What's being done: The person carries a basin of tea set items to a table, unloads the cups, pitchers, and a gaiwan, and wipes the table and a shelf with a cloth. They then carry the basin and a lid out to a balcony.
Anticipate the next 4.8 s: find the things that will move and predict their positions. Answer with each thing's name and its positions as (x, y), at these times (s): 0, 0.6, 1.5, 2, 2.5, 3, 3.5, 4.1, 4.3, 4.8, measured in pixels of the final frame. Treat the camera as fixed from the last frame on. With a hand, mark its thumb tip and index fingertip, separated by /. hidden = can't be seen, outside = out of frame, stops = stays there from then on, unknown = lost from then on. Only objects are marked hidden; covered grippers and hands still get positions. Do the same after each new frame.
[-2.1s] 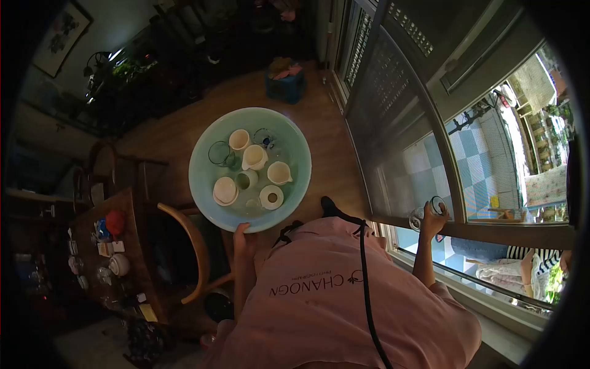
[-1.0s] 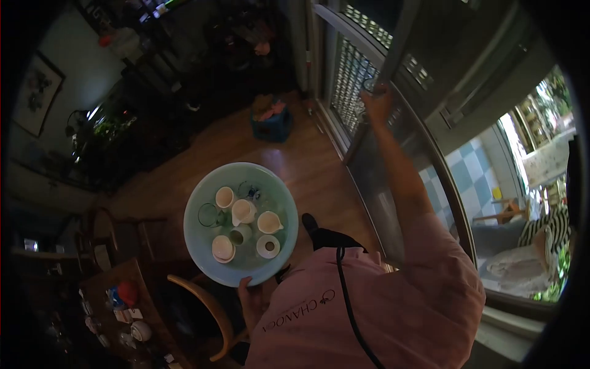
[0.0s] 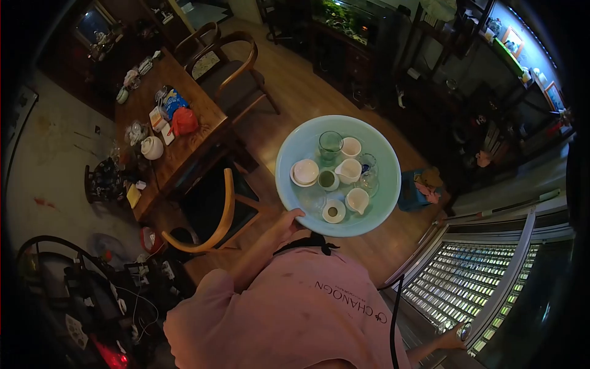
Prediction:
light teal plastic basin: (338, 176) (334, 126) (271, 16) outside outside (208, 5) (184, 16) (151, 40) (142, 50) (125, 78)
tall clear drinking glass: (464, 332) (460, 331) (336, 34) outside outside outside outside (160, 21) (144, 34) (109, 74)
green-tinted glass tumbler: (330, 146) (324, 101) (256, 8) outside outside (200, 6) (175, 20) (145, 46) (136, 56) (120, 84)
white short-spouted pitcher: (357, 200) (352, 145) (287, 18) outside outside (217, 1) (190, 11) (156, 34) (145, 44) (126, 72)
round white long-spouted pitcher: (349, 171) (342, 121) (274, 11) outside outside (209, 3) (182, 15) (150, 40) (140, 50) (123, 79)
pale green ceramic cup: (328, 180) (324, 129) (266, 19) outside (222, 1) (208, 7) (184, 17) (153, 41) (143, 50) (126, 78)
small clear glass cup: (369, 180) (362, 129) (290, 11) outside outside outside (186, 11) (151, 36) (141, 47) (122, 76)
small blue-based glass: (366, 164) (358, 115) (282, 5) outside outside outside (182, 13) (148, 39) (138, 50) (120, 80)
white gaiwan lid: (306, 171) (305, 122) (253, 20) outside (214, 3) (202, 10) (180, 21) (151, 44) (142, 53) (127, 81)
white gaiwan bowl: (302, 176) (302, 126) (252, 22) (229, 0) (214, 4) (202, 11) (181, 21) (152, 44) (143, 53) (128, 79)
white teacup: (350, 147) (342, 102) (268, 4) outside outside (204, 2) (177, 17) (145, 43) (135, 54) (119, 84)
wide white funnel strainer: (334, 211) (332, 155) (280, 27) (250, 1) (232, 2) (216, 5) (192, 13) (159, 35) (148, 44) (129, 71)
small clear glass bowl: (312, 198) (311, 146) (264, 28) (239, 3) (223, 5) (210, 9) (188, 17) (157, 39) (147, 48) (130, 74)
left hand: (303, 211)/(308, 209) (303, 156)/(307, 155) (260, 31)/(260, 35) (236, 5)/(235, 6) (221, 6)/(221, 8) (210, 9)/(210, 11) (191, 15)/(191, 18) (159, 36)/(160, 38) (149, 44)/(150, 47) (131, 70)/(133, 73)
right hand: (461, 315)/(466, 326) (437, 270)/(445, 279) (331, 36)/(337, 32) (285, 1)/outside outside outside outside (158, 23)/(157, 22) (143, 36)/(141, 35) (109, 75)/(106, 76)

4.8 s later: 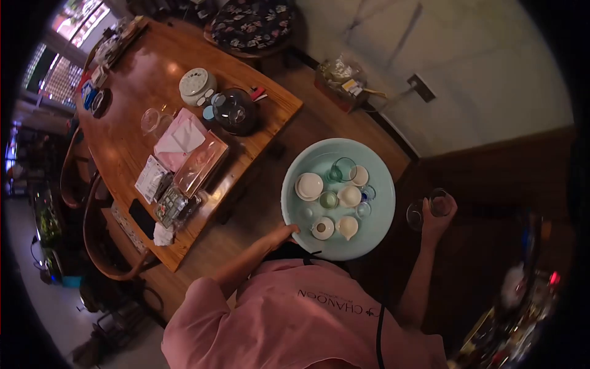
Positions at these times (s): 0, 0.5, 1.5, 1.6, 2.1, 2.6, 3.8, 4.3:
light teal plastic basin: (338, 199) (354, 127) (305, 121) (304, 121) (300, 123) (302, 122) (325, 106) (313, 115)
tall clear drinking glass: (431, 208) (386, 59) (250, 98) (244, 103) (237, 118) (238, 117) hidden hidden
green-tinted glass tumbler: (343, 171) (347, 107) (298, 110) (296, 112) hidden hidden (316, 94) (300, 105)
white short-spouted pitcher: (347, 227) (371, 142) (321, 121) (319, 122) (314, 126) (316, 125) (342, 111) (327, 119)
round white long-spouted pitcher: (348, 196) (361, 120) (311, 113) (308, 116) hidden hidden (330, 99) (317, 109)
pale green ceramic cup: (329, 199) (348, 130) (304, 122) (302, 123) (299, 127) (301, 126) (321, 109) (309, 118)
small clear glass cup: (363, 210) (376, 125) (320, 112) hidden hidden hidden (341, 97) (328, 106)
small blue-based glass: (367, 194) (374, 113) hidden hidden hidden hidden (335, 89) (322, 100)
white gaiwan lid: (311, 184) (330, 125) (291, 123) (289, 125) (286, 128) (289, 128) (306, 110) (296, 119)
white gaiwan bowl: (307, 189) (328, 128) (291, 126) (289, 127) (286, 131) (289, 130) (305, 112) (296, 122)
white teacup: (359, 175) (362, 104) hidden hidden (301, 104) hidden (325, 88) (311, 100)
wide white funnel strainer: (323, 228) (354, 149) (310, 130) (309, 131) (304, 133) (307, 133) (330, 119) (318, 126)
small clear glass bowl: (305, 213) (337, 143) hidden hidden hidden hidden hidden hidden
left hand: (300, 227)/(302, 218) (336, 156)/(334, 155) (304, 138)/(300, 143) (303, 140)/(299, 145) (299, 142)/(295, 147) (301, 142)/(297, 146) (319, 126)/(316, 131) (309, 137)/(300, 147)
right hand: (426, 200)/(447, 194) (380, 60)/(388, 46) (248, 101)/(242, 92) (245, 108)/(238, 98) (240, 119)/(232, 116) (241, 113)/(232, 109) (359, 103)/(356, 104) (342, 111)/(342, 111)

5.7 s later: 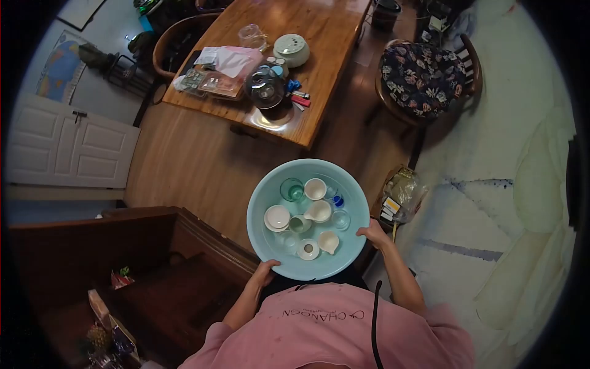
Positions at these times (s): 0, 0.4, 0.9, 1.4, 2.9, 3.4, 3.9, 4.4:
light teal plastic basin: (308, 220) (246, 221) (191, 199) (150, 169) (118, 64) (144, 23) (180, 5) (214, 7)
green-tinted glass tumbler: (292, 190) (216, 201) (166, 185) (115, 158) (106, 58) (135, 10) (168, 2) (233, 22)
white short-spouted pitcher: (328, 243) (275, 232) (208, 203) (160, 168) hidden (147, 30) (173, 13) (207, 15)
round white long-spouted pitcher: (319, 211) (245, 210) (177, 182) (137, 164) hidden (139, 18) (173, 1) (207, 1)
pale green ceramic cup: (299, 224) (247, 227) (204, 205) (163, 181) hidden (150, 27) (189, 8) (222, 13)
small clear glass cup: (340, 220) (274, 207) (203, 172) (157, 148) (130, 59) (149, 33) (175, 6) (212, 7)
small blue-based glass: (336, 198) (262, 186) (200, 164) (156, 143) (124, 52) (153, 25) outside (228, 2)
white gaiwan lid: (277, 216) (218, 235) (167, 215) (132, 183) (110, 70) (140, 23) (177, 1) (207, 4)
white gaiwan bowl: (276, 221) (216, 241) (165, 220) (129, 186) (108, 71) (137, 24) (171, 2) (200, 5)
white teacup: (315, 189) (235, 189) (174, 174) (141, 146) (118, 52) (151, 11) outside outside
wide white funnel strainer: (308, 249) (267, 249) (216, 223) (168, 189) (121, 80) (141, 36) (170, 19) (202, 23)
small clear glass bowl: (289, 242) (243, 253) (193, 230) (151, 195) (115, 80) (138, 33) (170, 12) (200, 16)
left hand: (279, 262)/(280, 253) (242, 276)/(242, 267) (187, 251)/(191, 242) (142, 208)/(147, 203) (106, 84)/(111, 82) (128, 36)/(134, 34) (158, 13)/(163, 12) (186, 15)/(192, 14)
right hand: (358, 234)/(353, 224) (292, 196)/(297, 178) (165, 193)/(152, 169) (115, 166)/(109, 148) (106, 61)/(101, 59) (128, 15)/(136, 5) (162, 1)/outside (227, 19)/(236, 16)

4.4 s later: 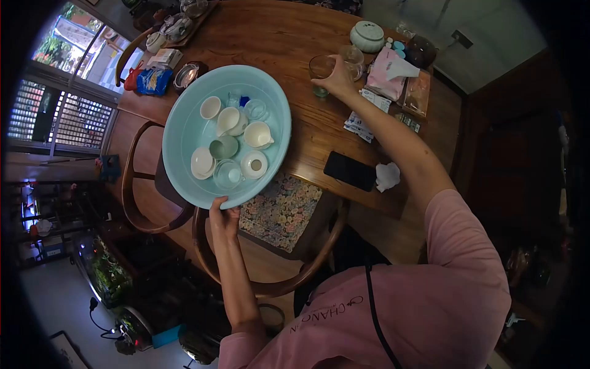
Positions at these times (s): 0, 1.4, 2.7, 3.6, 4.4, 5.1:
light teal plastic basin: (227, 137) (235, 109) stops
white short-spouted pitcher: (258, 136) (254, 89) (294, 44) (293, 46) (294, 40) (290, 33)
round white long-spouted pitcher: (230, 122) (229, 89) (221, 86) (264, 31) stops
pale green ceramic cup: (223, 148) (249, 117) stops
small clear glass cup: (256, 111) hidden (259, 79) hidden hidden (257, 85)
small blue-based glass: (239, 100) (243, 78) stops
white gaiwan lid: (202, 161) (208, 128) stops
white gaiwan bowl: (205, 167) (213, 132) stops
white teacup: (211, 108) (219, 83) stops
wide white funnel strainer: (254, 165) (257, 131) stops
small clear glass bowl: (228, 175) (234, 137) stops
left hand: (224, 196)/(221, 188) (202, 159)/(193, 165) (212, 95)/(217, 97) (274, 32)/(267, 34) (275, 34)/(274, 33) (232, 97)/(224, 93)
right hand: (313, 81)/(330, 56) (265, 102)/(258, 77) (285, 44)/(298, 35) (302, 40)/(302, 42) (301, 34)/(301, 34) (264, 83)/(263, 83)

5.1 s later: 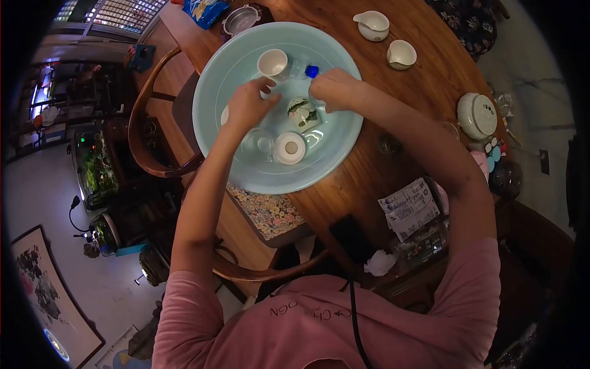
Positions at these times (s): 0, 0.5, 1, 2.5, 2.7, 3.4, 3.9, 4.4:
pale green ceramic cup: (303, 113) (305, 114) (296, 101) (396, 73) (394, 76) stops
small clear glass cup: (319, 96) (301, 74) (303, 61) (421, 80) stops
small blue-based glass: (305, 70) (305, 70) (305, 70) (305, 70) (305, 70) (301, 78) (299, 85) (409, 83)
white gaiwan lid: (226, 115) (226, 115) (226, 115) (226, 115) (226, 115) (236, 115) (239, 110) (238, 110)
left hand: (277, 99)/(271, 84) (312, 110)/(293, 101) (315, 115)/(293, 90) (393, 79)/(384, 61) (389, 82)/(383, 61) (231, 130)/(225, 126) (252, 119)/(236, 112) (246, 113)/(239, 115)
right hand: (329, 99)/(328, 98) (310, 65)/(309, 74) (336, 64)/(321, 70) (426, 70)/(424, 60) (397, 53)/(395, 43) (299, 72)/(291, 67) (306, 70)/(305, 77) (416, 90)/(417, 90)

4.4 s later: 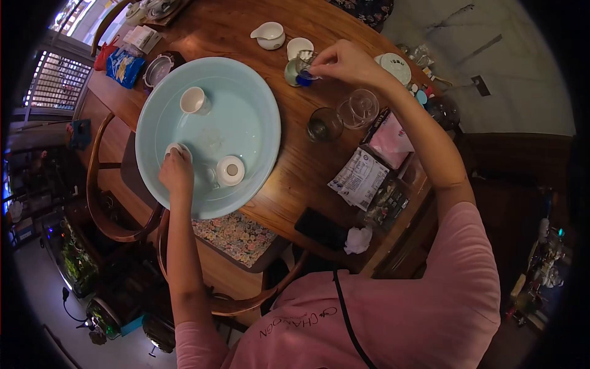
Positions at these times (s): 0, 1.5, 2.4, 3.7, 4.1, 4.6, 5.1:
small blue-based glass: (305, 70) (328, 90) stops
white gaiwan lid: (176, 152) (228, 130) (234, 132) (241, 137) (235, 146) (241, 126) (215, 127)
white gaiwan bowl: (182, 156) (182, 156) (182, 156) (182, 156) (180, 150) (204, 124) (213, 137)
small white tea strainer: hidden (173, 164) (173, 119) (238, 52) stops
left hand: (183, 152)/(177, 156) (207, 133)/(214, 136) (160, 130)/(170, 125) (191, 69)/(174, 75) (192, 149)/(181, 153) (204, 135)/(203, 135) (202, 154)/(206, 143)
right hand: (311, 73)/(314, 73) (230, 133)/(225, 123) (237, 128)/(237, 119) (250, 132)/(249, 122) (241, 142)/(240, 133) (245, 123)/(246, 115) (215, 128)/(210, 119)

